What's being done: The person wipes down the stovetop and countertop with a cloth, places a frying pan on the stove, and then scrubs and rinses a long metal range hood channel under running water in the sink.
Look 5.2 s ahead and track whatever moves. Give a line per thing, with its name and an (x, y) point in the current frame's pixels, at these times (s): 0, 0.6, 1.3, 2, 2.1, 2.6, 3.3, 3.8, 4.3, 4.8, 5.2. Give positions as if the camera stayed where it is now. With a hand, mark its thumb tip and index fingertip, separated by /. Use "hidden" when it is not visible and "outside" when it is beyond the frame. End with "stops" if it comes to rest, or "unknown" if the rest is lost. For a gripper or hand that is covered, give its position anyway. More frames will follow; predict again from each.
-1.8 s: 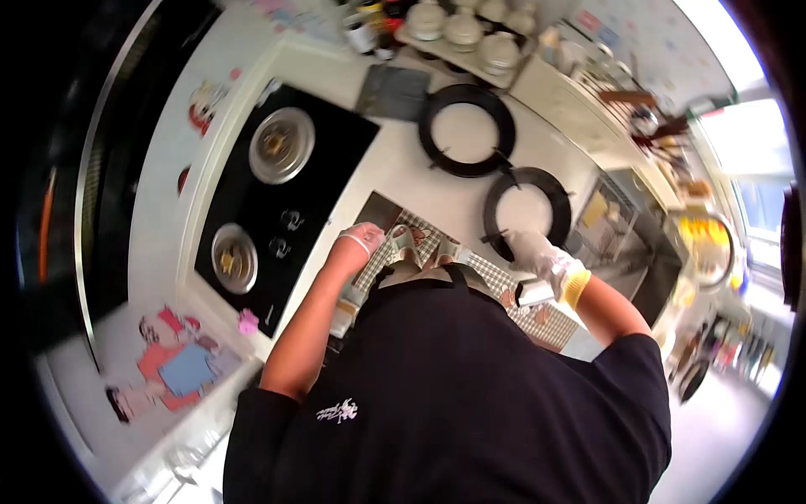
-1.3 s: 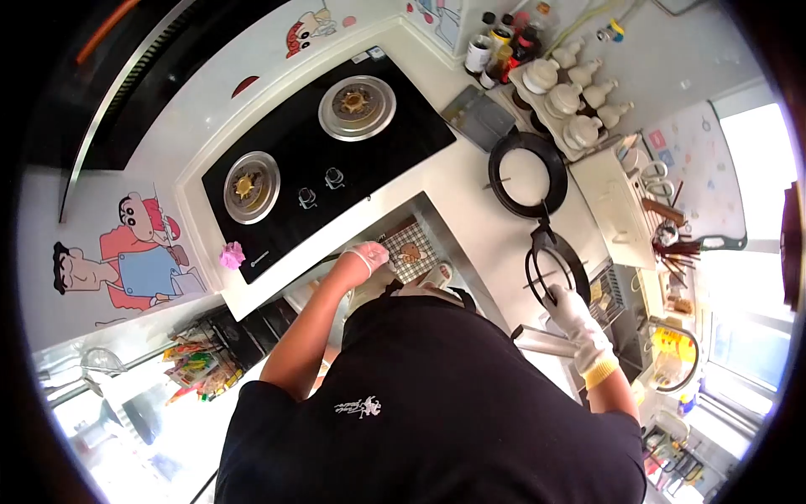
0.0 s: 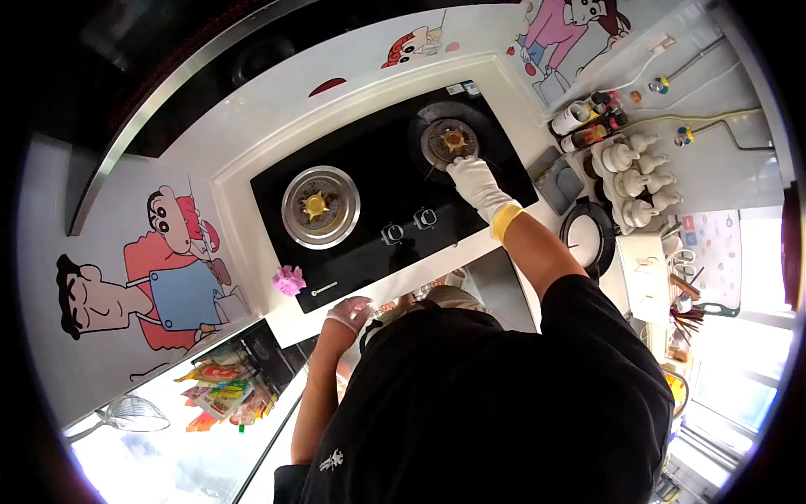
black round burner grate: (587, 239) (590, 237) (524, 202) (314, 202) stops
pink cloth: (288, 281) (288, 281) (288, 281) (288, 281) (288, 281) (288, 281) (329, 296) (341, 268) (486, 214) (486, 199) (477, 200)
left hand: (369, 308)/(368, 300) (402, 288)/(401, 281) (365, 297)/(362, 292) (320, 334)/(319, 327) (321, 331)/(320, 324) (301, 312)/(302, 307) (317, 350)/(317, 345) (331, 342)/(331, 336) (386, 347)/(384, 342) (410, 360)/(405, 354) (394, 367)/(391, 361)
right hand: (457, 168)/(455, 166) (572, 263)/(586, 243) (528, 253)/(525, 244) (325, 235)/(327, 231) (324, 240)/(325, 236) (318, 249)/(315, 235) (330, 300)/(328, 300) (348, 279)/(341, 276) (487, 215)/(481, 207) (498, 197)/(496, 185) (479, 204)/(477, 201)

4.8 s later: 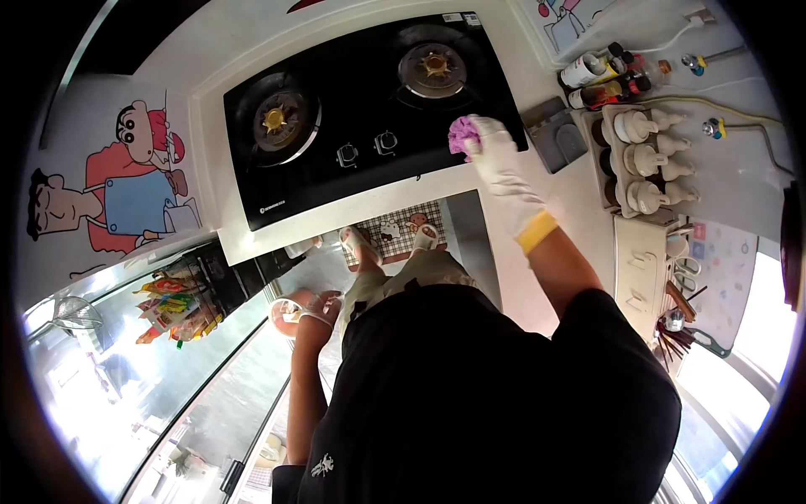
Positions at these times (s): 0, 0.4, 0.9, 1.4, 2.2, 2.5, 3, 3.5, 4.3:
pink cloth: (463, 135) (455, 136) (501, 158) (267, 230) (545, 247) stops
left hand: (339, 299)/(337, 290) (323, 303)/(323, 296) (299, 313)/(300, 306) (268, 340)/(269, 333) (298, 322)/(299, 310) (398, 364)/(402, 356) (497, 438)/(499, 431) (529, 460)/(531, 454) (531, 493)/(532, 490)
right hand: (473, 131)/(474, 118) (450, 136)/(450, 134) (476, 157)/(472, 160) (261, 244)/(258, 239) (551, 274)/(560, 259) (537, 434)/(554, 425) (517, 482)/(518, 476) outside (416, 480)/(414, 475)

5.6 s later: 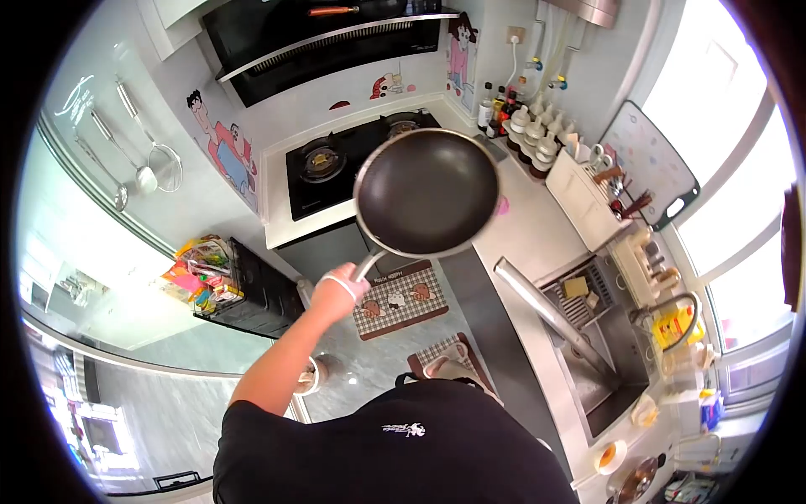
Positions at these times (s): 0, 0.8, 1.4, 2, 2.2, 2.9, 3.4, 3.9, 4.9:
pink cloth: (501, 205) (501, 205) (501, 205) (485, 199) (465, 169) (283, 46) (285, 45) (296, 47) (519, 211)
black frying pan: (427, 193) (312, 144) stops
left hand: (365, 279)/(358, 274) (304, 188)/(298, 190) (300, 183)/(293, 189) (313, 157)/(307, 159) (302, 160)/(295, 161) (257, 184)/(256, 187) (263, 170)/(264, 170) (292, 152)/(295, 150) (413, 180)/(418, 178)
right hand: (535, 430)/(529, 430) (504, 198)/(501, 199) (452, 175)/(451, 173) (485, 195)/(484, 190) (459, 160)/(459, 157) (288, 46)/(281, 39) (288, 45)/(282, 40) (301, 53)/(296, 49) (522, 213)/(533, 209)

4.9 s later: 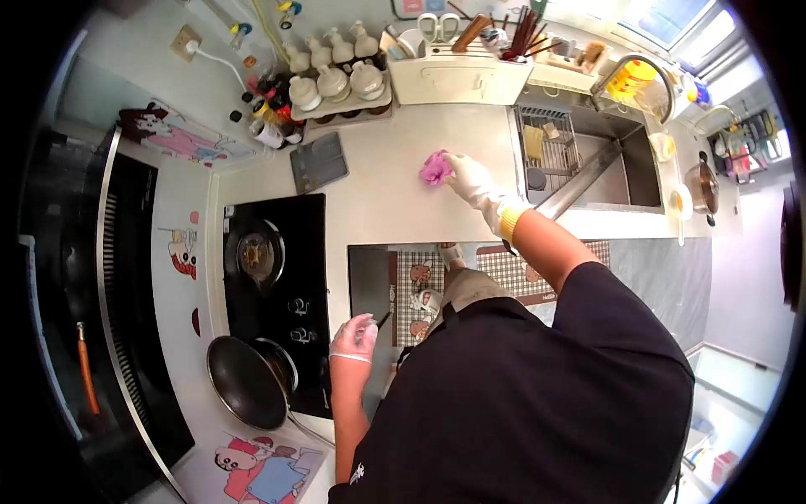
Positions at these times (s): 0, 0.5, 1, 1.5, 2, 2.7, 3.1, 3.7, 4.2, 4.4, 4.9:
pink cloth: (436, 169) (383, 136) (355, 145) (371, 156) (401, 150) (458, 183) (479, 147) stops
long metal range hood channel: (577, 186) (577, 186) (577, 186) (577, 186) (577, 186) (577, 186) (577, 186) (578, 194) (633, 163) (633, 160) (624, 158)
metal faucet lever: hidden hidden hidden hidden hidden hidden hidden (612, 104) (612, 104) (611, 103) (595, 106)
left hand: (373, 325)/(368, 314) (375, 333)/(371, 327) (381, 320)/(376, 315) (384, 317)/(378, 311) (389, 309)/(385, 301) (407, 288)/(403, 281) (440, 278)/(437, 267) (507, 227)/(504, 227) (565, 196)/(552, 202) (564, 191)/(550, 197) (551, 191)/(539, 197)
right hand: (447, 173)/(446, 154) (383, 131)/(384, 131) (357, 137)/(356, 139) (373, 155)/(376, 155) (406, 143)/(406, 145) (465, 170)/(462, 168) (497, 150)/(490, 134) (636, 141)/(636, 129) (619, 114)/(611, 101) (630, 112)/(622, 99) (629, 142)/(622, 137)

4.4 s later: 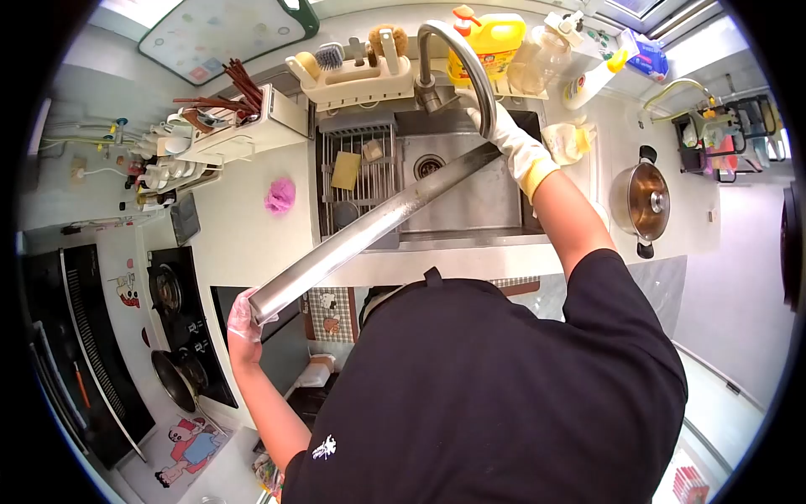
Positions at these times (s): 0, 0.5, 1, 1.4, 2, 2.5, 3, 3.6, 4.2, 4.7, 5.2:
long metal range hood channel: (375, 226) (364, 221) (372, 224) (369, 229) (367, 232) (308, 219) (247, 218) (334, 183) (330, 202) (308, 207) (300, 206)
small beige scrubbing sponge: (373, 150) (373, 150) (373, 150) (373, 150) (373, 150) (370, 148) (311, 201) (247, 234) (326, 207) (309, 215) (239, 248)
left hand: (242, 295)/(258, 286) (241, 291)/(255, 284) (255, 299)/(266, 296) (258, 308)/(268, 304) (273, 306)/(283, 301) (253, 282)/(265, 281) (232, 256)/(245, 253) (209, 228)/(225, 223) (212, 242)/(225, 240) (213, 239)/(228, 237) (213, 236)/(228, 235)
right hand: (471, 111)/(460, 92) (486, 150)/(480, 142) (489, 168)/(482, 163) (488, 161)/(481, 160) (478, 114)/(473, 102) (373, 148)/(371, 140) (322, 205)/(302, 191) (261, 244)/(255, 237) (356, 193)/(352, 194) (324, 219)/(307, 207) (253, 248)/(249, 244)

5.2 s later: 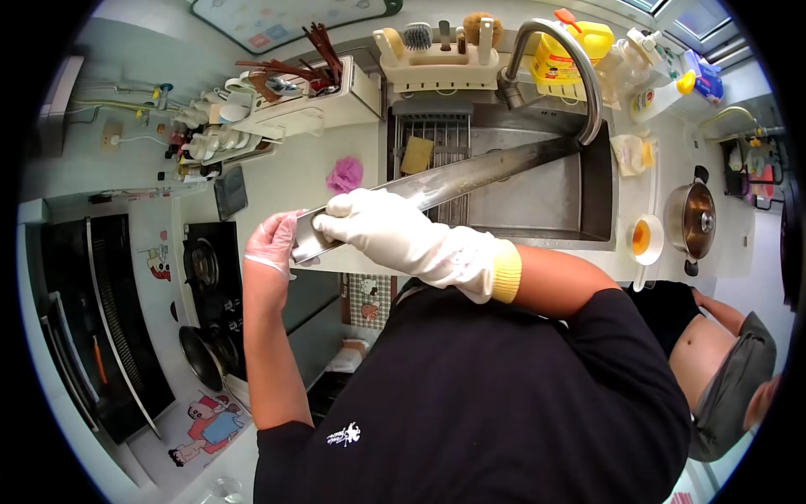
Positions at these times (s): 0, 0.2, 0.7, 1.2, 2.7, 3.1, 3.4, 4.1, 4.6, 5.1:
long metal range hood channel: (422, 190) (427, 187) (433, 191) (445, 201) (465, 206) (465, 207) (446, 214) (452, 224) (449, 224) (455, 219)
small beige scrubbing sponge: (324, 229) (370, 208) (447, 184) (524, 161) hidden hidden (495, 182) hidden hidden hidden
left hand: (289, 213)/(306, 213) (290, 212)/(304, 214) (286, 219)/(302, 224) (297, 235)/(309, 236) (320, 258)/(323, 262) (317, 263)/(323, 267) (291, 281)/(294, 285) (302, 290)/(289, 294) (300, 292)/(290, 299) (308, 295)/(302, 303)
right hand: (344, 232)/(336, 226) (386, 215)/(375, 208) (448, 185)/(448, 177) (523, 157)/(525, 156) (544, 150)/(543, 148) (557, 146)/(555, 146) (503, 174)/(504, 171) (562, 148)/(561, 146) (537, 148)/(534, 148) (557, 138)/(554, 139)

